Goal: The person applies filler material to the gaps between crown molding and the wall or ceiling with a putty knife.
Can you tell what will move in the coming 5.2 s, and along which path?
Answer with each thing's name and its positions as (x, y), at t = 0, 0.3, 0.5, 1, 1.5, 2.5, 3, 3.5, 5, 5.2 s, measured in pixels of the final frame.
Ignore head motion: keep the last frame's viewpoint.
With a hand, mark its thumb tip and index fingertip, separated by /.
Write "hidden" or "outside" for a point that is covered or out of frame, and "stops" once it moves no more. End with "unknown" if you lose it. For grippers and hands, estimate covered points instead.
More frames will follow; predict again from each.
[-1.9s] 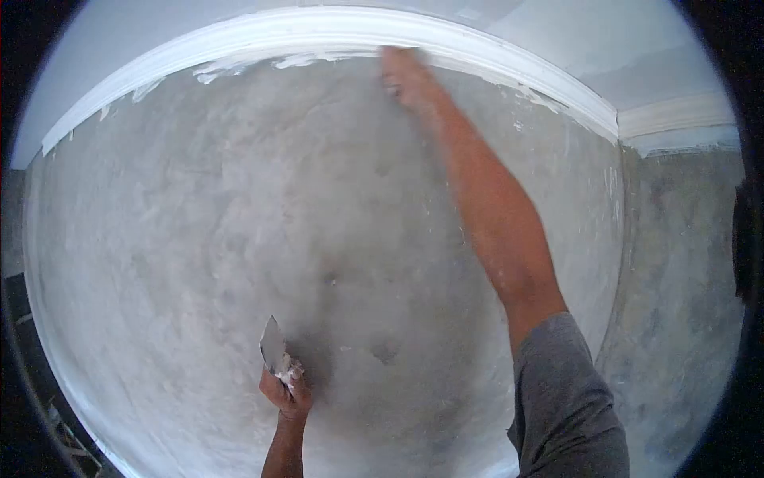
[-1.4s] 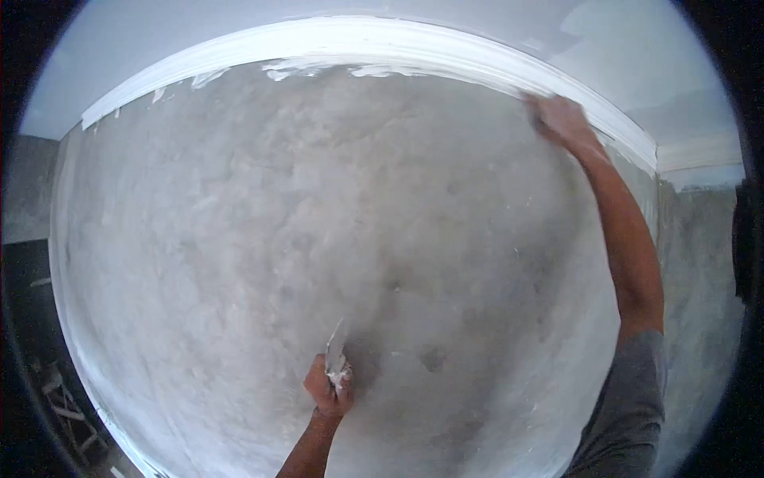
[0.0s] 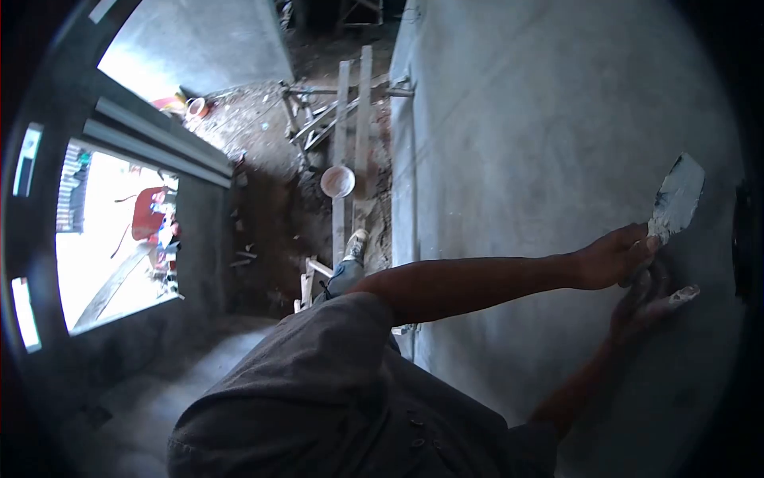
putty knife: (664, 220) (649, 224) (689, 228) (715, 257) hidden hidden hidden hidden (674, 42) (674, 46)
left hand: (651, 232)/(651, 256) (637, 225)/(644, 245) (638, 206)/(645, 227) (351, 188)/(352, 188) (263, 145)/(266, 153) (390, 28)/(391, 33) (381, 51)/(379, 57) outside unknown
right hand: (648, 270)/(686, 268) (631, 262)/(673, 265) (666, 253)/(696, 282) (683, 195)/(711, 221) (667, 159)/(697, 181) (641, 58)/(665, 67) (675, 93)/(697, 99) (684, 137)/(698, 163) (644, 23)/(664, 59) (646, 27)/(664, 62)

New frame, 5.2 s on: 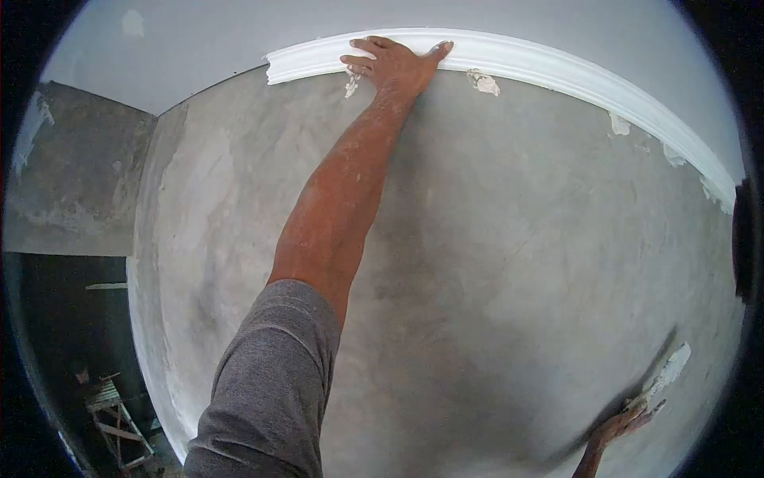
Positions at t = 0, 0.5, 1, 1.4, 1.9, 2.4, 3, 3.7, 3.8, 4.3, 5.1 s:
putty knife: (659, 382) (664, 324) (553, 110) (591, 220) (673, 325) (634, 263) outside hidden hidden hidden (423, 193)
left hand: (446, 51)/(371, 40) (445, 48)/(369, 36) (441, 52)/(370, 40) (437, 58)/(370, 39) (437, 54)/(367, 39) (438, 54)/(369, 38) (573, 397)/(569, 370) (437, 42)/(362, 26) (439, 39)/(361, 22) (439, 60)/(372, 42) (445, 178)/(465, 186)
right hand: (647, 403)/(660, 402) (647, 365)/(659, 350) (584, 140)/(586, 118) (602, 263)/(610, 239) (659, 353)/(666, 341) (630, 300)/(643, 284) outside (513, 366)/(517, 363) (526, 375)/(531, 371) (573, 408)/(583, 400) (457, 259)/(456, 227)

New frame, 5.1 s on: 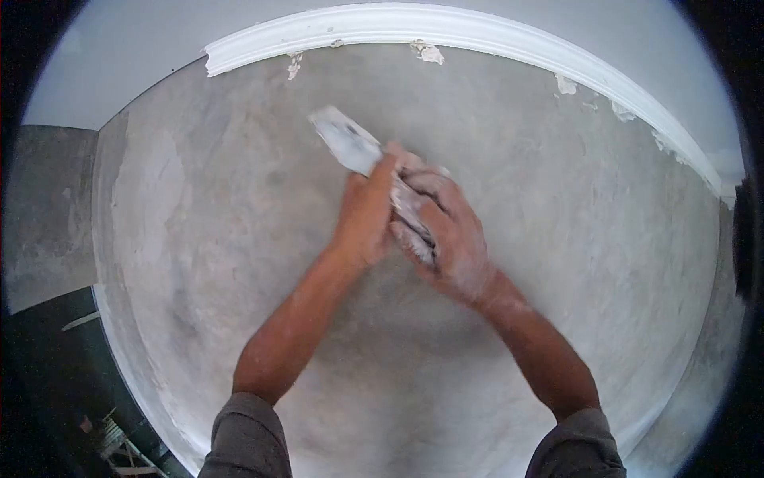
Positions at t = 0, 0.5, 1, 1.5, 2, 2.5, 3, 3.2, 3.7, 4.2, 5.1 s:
putty knife: (376, 167) (314, 18) (327, 24) (308, 27) (284, 53) (285, 56) (284, 56) (283, 56) (275, 64) stops
left hand: (395, 150)/(415, 155) (322, 26)/(314, 29) (329, 41)/(318, 35) (310, 41)/(300, 28) (281, 66)/(268, 49) (280, 74)/(260, 47) (277, 75)/(261, 45) (275, 77)/(259, 51) (269, 83)/(253, 55) stops
right hand: (416, 225)/(411, 196) (451, 79)/(432, 60) (471, 71)/(454, 53) (436, 63)/(421, 50) (474, 48)/(466, 33) (243, 26)/(237, 23) (304, 11)/(302, 7) outside/(312, 0) (244, 28)/(246, 28) (253, 28)/(250, 29) (323, 1)/(312, 6)

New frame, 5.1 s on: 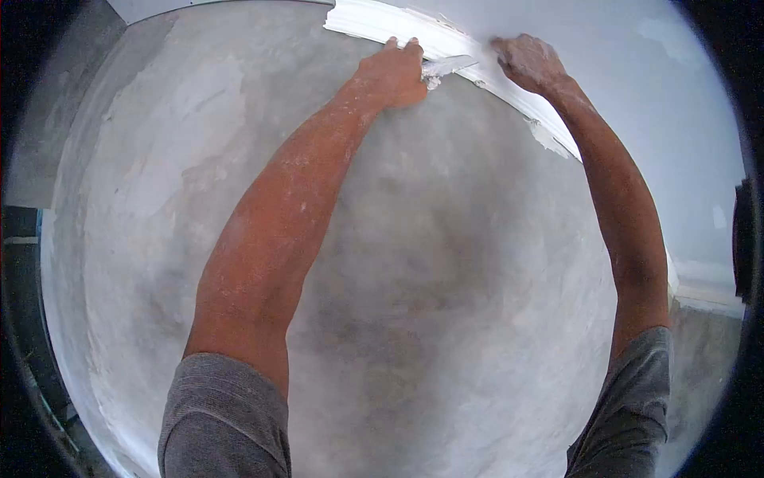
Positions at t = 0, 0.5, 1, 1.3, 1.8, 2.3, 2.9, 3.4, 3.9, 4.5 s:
putty knife: (432, 68) (429, 64) (323, 63) (311, 67) (304, 73) (302, 75) (289, 90) (282, 101) stops
left hand: (416, 82)/(412, 39) (410, 75)/(411, 41) (346, 54)/(342, 47) (334, 53)/(327, 52) (326, 53)/(322, 57) (323, 57)/(319, 58) (308, 72)/(307, 73) (303, 83)/(303, 85) stops
right hand: (510, 49)/(488, 41) (510, 60)/(496, 45) (456, 100)/(436, 80) (479, 100)/(461, 78) (509, 116)/(491, 94) (515, 107)/(504, 90) (474, 35)/(477, 43) (442, 18)/(465, 34) (495, 37)/(498, 48) (453, 14)/(456, 30)

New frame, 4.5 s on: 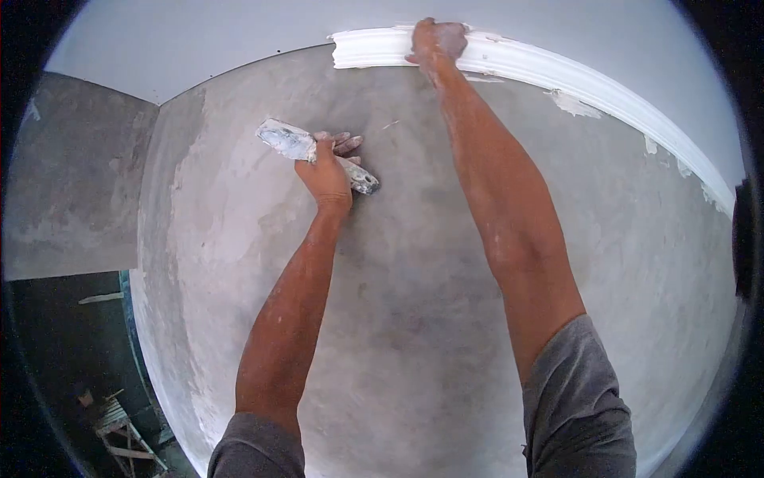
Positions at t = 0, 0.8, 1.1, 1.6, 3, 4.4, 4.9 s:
right hand: (428, 19)/(441, 31) (480, 40)/(501, 44) (475, 42)/(487, 46) (430, 31)/(437, 41) (333, 28)/(334, 33) (351, 35)/(354, 35) (451, 81)/(436, 76)

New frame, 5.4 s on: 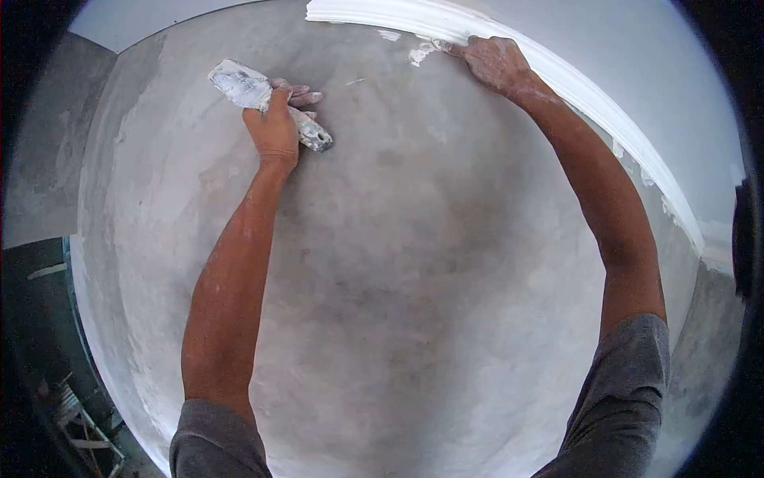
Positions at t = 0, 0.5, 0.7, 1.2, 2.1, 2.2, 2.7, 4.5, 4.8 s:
putty knife: (270, 102) (271, 102) (271, 101) (272, 102) (302, 140) (343, 196) (399, 422) outside outside
left hand: (287, 88)/(287, 83) (285, 86)/(283, 83) (283, 86)/(282, 82) (286, 86)/(284, 82) (307, 116)/(321, 122) (346, 179)/(355, 187) (407, 408)/(411, 417) outside outside/(364, 467)
right hand: (473, 54)/(448, 44) (530, 80)/(510, 67) (548, 87)/(524, 74) (592, 131)/(588, 116) (518, 126)/(496, 113) (519, 167)/(491, 148) (518, 332)/(504, 312) (581, 213)/(573, 191) (427, 434)/(410, 425)

